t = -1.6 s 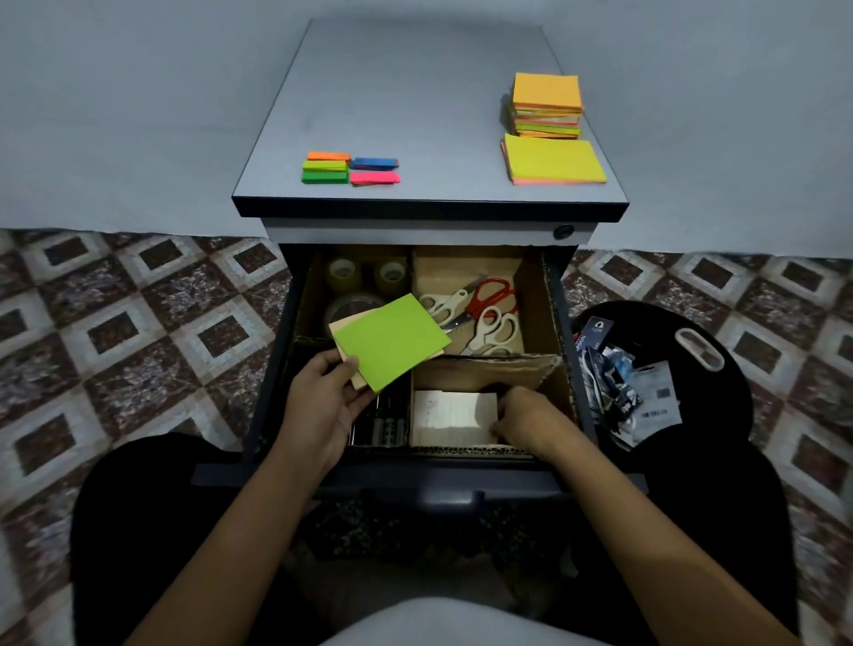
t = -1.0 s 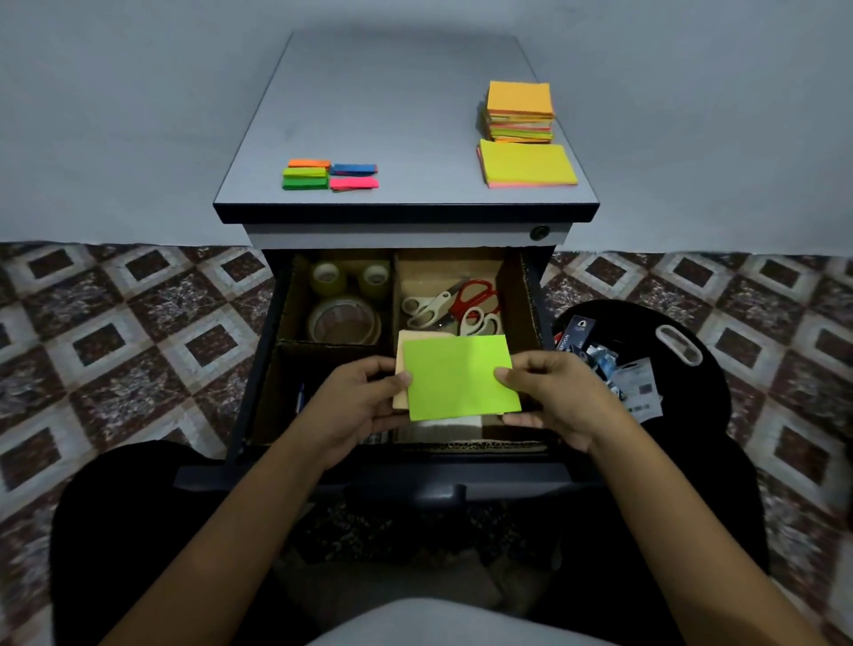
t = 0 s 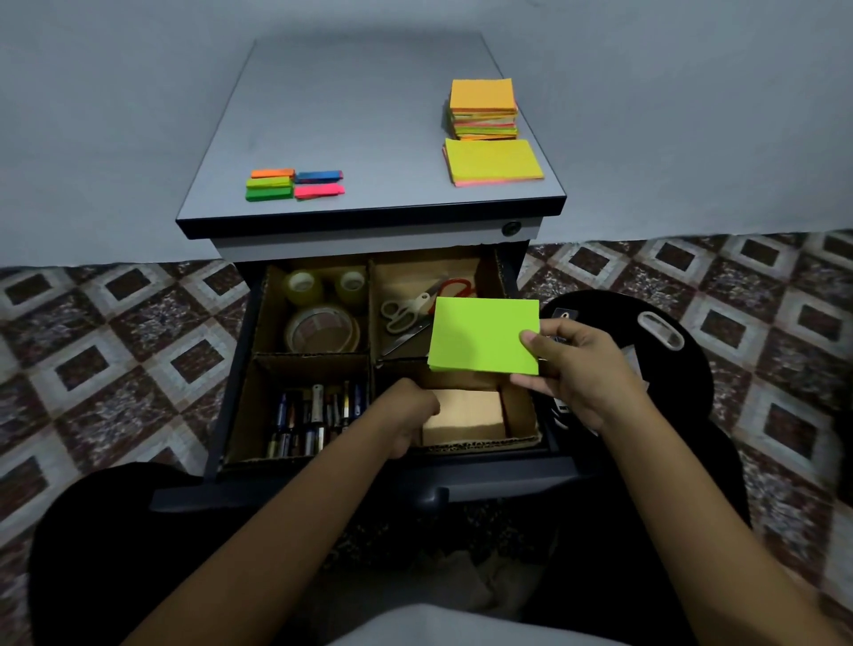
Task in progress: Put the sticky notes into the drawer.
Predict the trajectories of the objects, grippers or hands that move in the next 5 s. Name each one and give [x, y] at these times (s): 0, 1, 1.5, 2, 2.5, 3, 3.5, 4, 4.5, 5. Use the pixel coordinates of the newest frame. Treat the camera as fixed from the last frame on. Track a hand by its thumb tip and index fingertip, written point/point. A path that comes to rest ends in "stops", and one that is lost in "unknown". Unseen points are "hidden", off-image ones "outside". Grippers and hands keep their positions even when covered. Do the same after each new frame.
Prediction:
green rectangular sticky note pad: [484, 336] [413, 413] [417, 419] stops
beige rectangular sticky note pad: [462, 416] hidden hidden hidden [487, 414] stops
yellow rectangular sticky note pad: [493, 160] [493, 160] [493, 160] [493, 160] [493, 160] [487, 159] [493, 160] [477, 250] [499, 354] [499, 335]
pink rectangular sticky note pad: [488, 182] [488, 182] [488, 182] [488, 182] [488, 182] [488, 182] [486, 190] [413, 259] [436, 401] [447, 390]
left hand: [431, 412]/[441, 408] [262, 351]/[242, 325] [270, 356]/[241, 328] [270, 357]/[242, 327] [350, 238]/[357, 213] [434, 151]/[444, 152] [427, 165]/[439, 161] [413, 252]/[429, 250] [398, 388]/[410, 394] [406, 384]/[418, 380]
right hand: [520, 333]/[517, 334] [450, 408]/[456, 396] [467, 413]/[474, 420] [451, 397]/[449, 390] [481, 193]/[483, 195] [532, 154]/[538, 156] [525, 160]/[530, 154] [512, 251]/[508, 247] [529, 357]/[520, 349] [529, 339]/[525, 333]

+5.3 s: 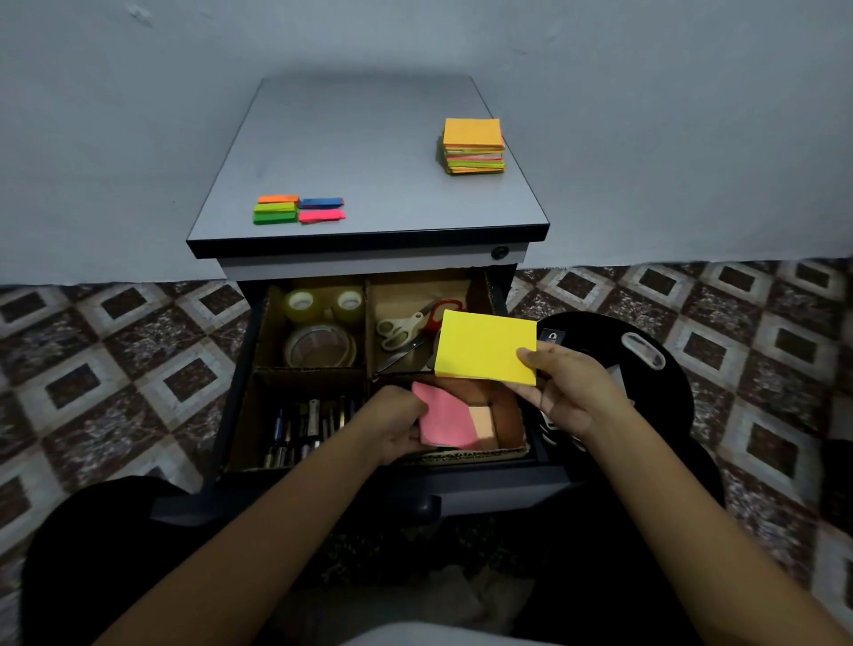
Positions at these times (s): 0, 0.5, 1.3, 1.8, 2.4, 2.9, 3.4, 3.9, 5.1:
yellow rectangular sticky note pad: [486, 348] [485, 354] [447, 401] [425, 427] [418, 431] [411, 437] stops
pink rectangular sticky note pad: [444, 417] [443, 428] [474, 435] stops
orange square sticky note pad: [473, 132] [473, 132] [473, 132] [473, 132] [473, 132] [473, 132] [473, 132] [473, 130] [458, 109]
left hand: [420, 416]/[440, 405] [416, 411]/[425, 407] [322, 349]/[336, 335] [273, 368]/[244, 343] [272, 372]/[242, 342] [286, 307]/[272, 273] [416, 141]/[431, 140] [439, 138]/[437, 143] [410, 119]/[417, 137]
right hand: [515, 353]/[511, 345] [514, 358]/[510, 352] [474, 399]/[468, 385] [456, 424]/[451, 425] [462, 421]/[454, 429] [449, 298]/[445, 298] [490, 148]/[494, 154] [492, 131]/[504, 134] [476, 117]/[487, 113]

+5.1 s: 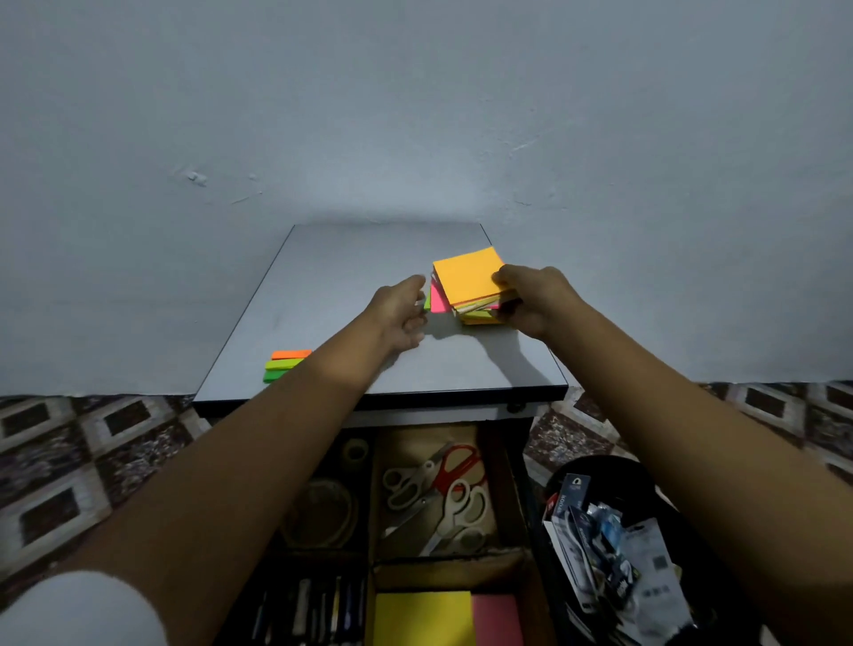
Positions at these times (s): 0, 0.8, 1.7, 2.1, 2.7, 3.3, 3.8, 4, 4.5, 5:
orange square sticky note pad: [471, 274] [377, 583] [394, 602] [389, 599] [379, 611] [375, 621] [433, 627] [420, 640] [405, 644] outside
pink square sticky note pad: hidden hidden hidden hidden [382, 543] [382, 543] [329, 546] [330, 546] [332, 544] [378, 559]
pink square sticky note pad: [439, 298] hidden [321, 638] [327, 634] [323, 635] [319, 635] [326, 618] [327, 619] [328, 616] hidden
yellow square sticky note pad: hidden hidden [341, 598] [344, 597] [331, 598] [328, 598] [311, 595] [312, 596] [312, 594] [349, 614]
left hand: [425, 282]/[431, 298] [359, 560]/[369, 547] [352, 577]/[367, 563] [350, 575]/[370, 568] [343, 566]/[365, 562] [336, 565]/[349, 547] [289, 552]/[301, 532] [288, 553]/[300, 534] [287, 555]/[301, 530] [333, 557]/[349, 542]
right hand: [489, 283]/[499, 279] [409, 562]/[415, 559] [433, 597]/[428, 594] [427, 589]/[429, 563] [430, 590]/[426, 589] [428, 580]/[426, 584] [476, 584]/[477, 592] [459, 597]/[456, 606] [449, 619]/[443, 628] [422, 537]/[412, 531]

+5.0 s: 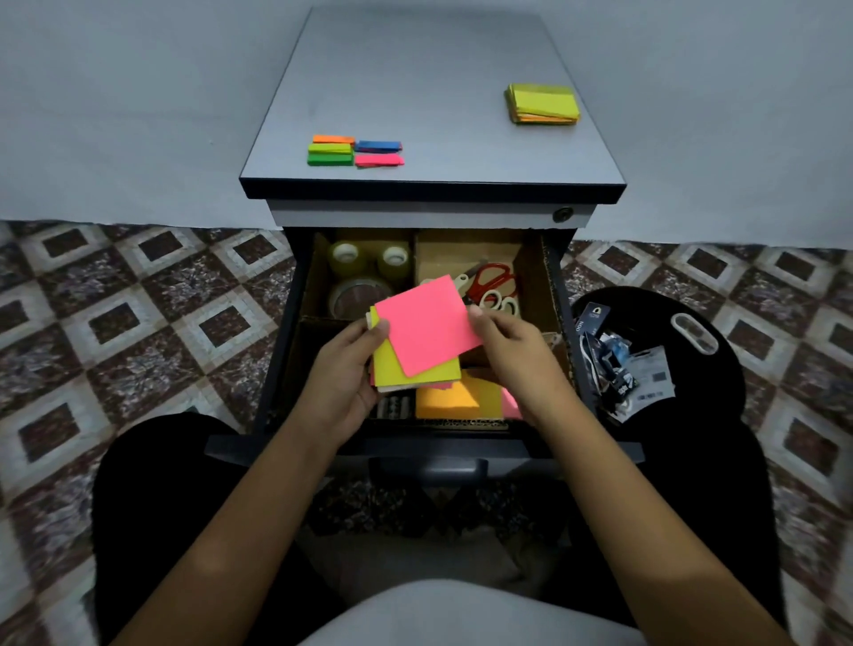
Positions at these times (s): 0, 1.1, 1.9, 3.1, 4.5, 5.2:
pink square sticky note pad: [428, 325] [544, 336] [553, 307] [540, 333] [567, 327] [558, 333]
green square sticky note pad: hidden [484, 372] [518, 391] [545, 399] [545, 399] hidden
pink square sticky note pad: hidden hidden [498, 324] [489, 363] [506, 395] [515, 404]
yellow square sticky note pad: [404, 362] [496, 358] [501, 317] [491, 348] [518, 335] [510, 347]
left hand: [389, 320]/[402, 310] [451, 358]/[457, 358] [466, 385]/[478, 388] [481, 341]/[497, 341] [470, 384]/[479, 396] [478, 357]/[489, 364]
right hand: [469, 307]/[457, 309] [542, 333]/[541, 336] [547, 310]/[542, 312] [536, 331]/[528, 336] [561, 327]/[556, 327] [554, 331]/[544, 329]

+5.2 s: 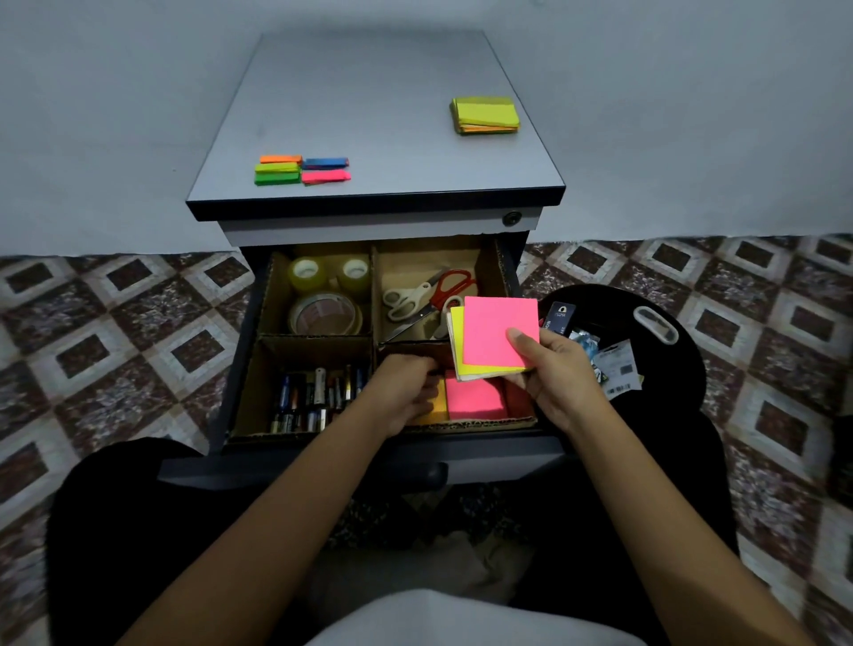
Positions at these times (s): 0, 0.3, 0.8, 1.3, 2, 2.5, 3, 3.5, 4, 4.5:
pink square sticky note pad: [501, 332] [464, 344] [435, 381] [414, 392] [407, 398] [406, 406] stops
yellow square sticky note pad: [467, 350] [431, 366] [344, 333] [337, 334] [337, 336] [365, 339] [433, 361] [456, 362] [497, 320] [498, 320]
white square sticky note pad: hidden hidden [291, 334] [283, 335] [283, 334] [311, 331] [379, 361] [403, 364] [439, 381] [463, 387]
orange sticky note pad with white printed backing: hidden hidden hidden hidden hidden hidden [395, 365] [430, 343] [462, 322] [464, 316]
left hand: [437, 362]/[448, 368] [424, 348]/[431, 353] [318, 334]/[326, 338] [313, 340]/[321, 343] [313, 341]/[319, 343] [339, 342]/[346, 339] [386, 358]/[401, 358] [389, 357]/[404, 358] [414, 378]/[418, 379] [439, 392]/[448, 394]
right hand: [508, 331]/[498, 330] [478, 340]/[464, 340] [454, 382]/[457, 375] [425, 384]/[447, 400] [454, 397]/[439, 407] [442, 339]/[428, 351] [441, 360]/[436, 353] [462, 360]/[456, 355] [503, 317]/[505, 315] [504, 320]/[504, 317]

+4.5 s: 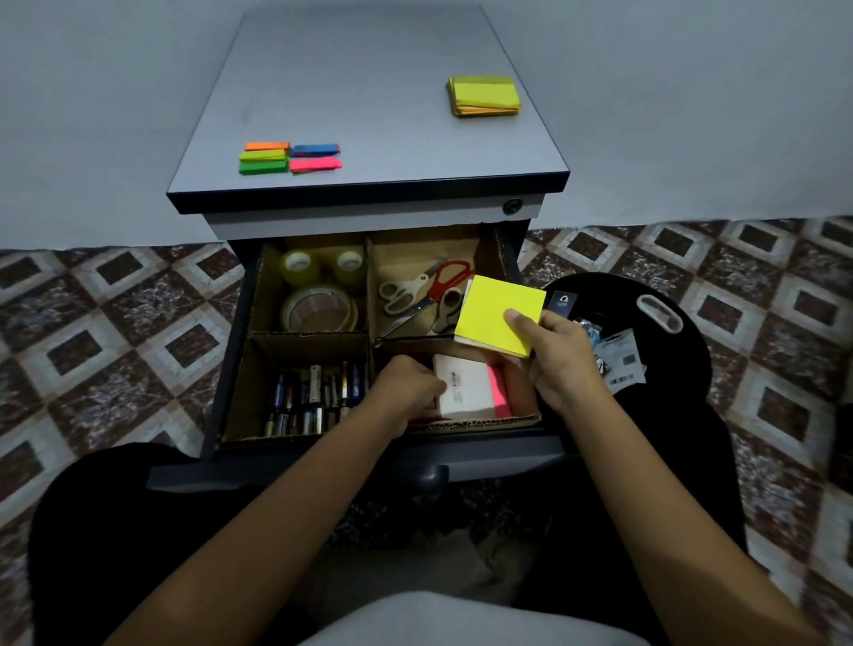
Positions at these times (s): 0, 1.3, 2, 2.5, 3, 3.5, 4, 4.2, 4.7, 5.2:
yellow square sticky note pad: [500, 316] [423, 342] [369, 404] [359, 410] [352, 411] [352, 411] [352, 411] [352, 411] hidden hidden
white square sticky note pad: [464, 388] [454, 413] [454, 413] [454, 413] [454, 413] [454, 413] hidden hidden hidden hidden
orange sticky note pad with white printed backing: [464, 310] [404, 350] [335, 339] [335, 341] [343, 343] [396, 347] [418, 387] [412, 388] [413, 394] [411, 396]
left hand: [438, 390]/[447, 392] [403, 339]/[414, 345] [314, 342]/[324, 343] [313, 343]/[324, 345] [322, 348]/[334, 347] [367, 349]/[380, 346] [255, 318]/[230, 293] [262, 324]/[235, 304] stops
right hand: [505, 314]/[505, 311] [470, 324]/[465, 331] [453, 378]/[460, 379] [448, 376]/[443, 386] [445, 375]/[439, 382] [428, 356]/[425, 349] [446, 389]/[449, 380] [436, 386]/[438, 383] [447, 385]/[449, 392] [448, 385]/[445, 396]

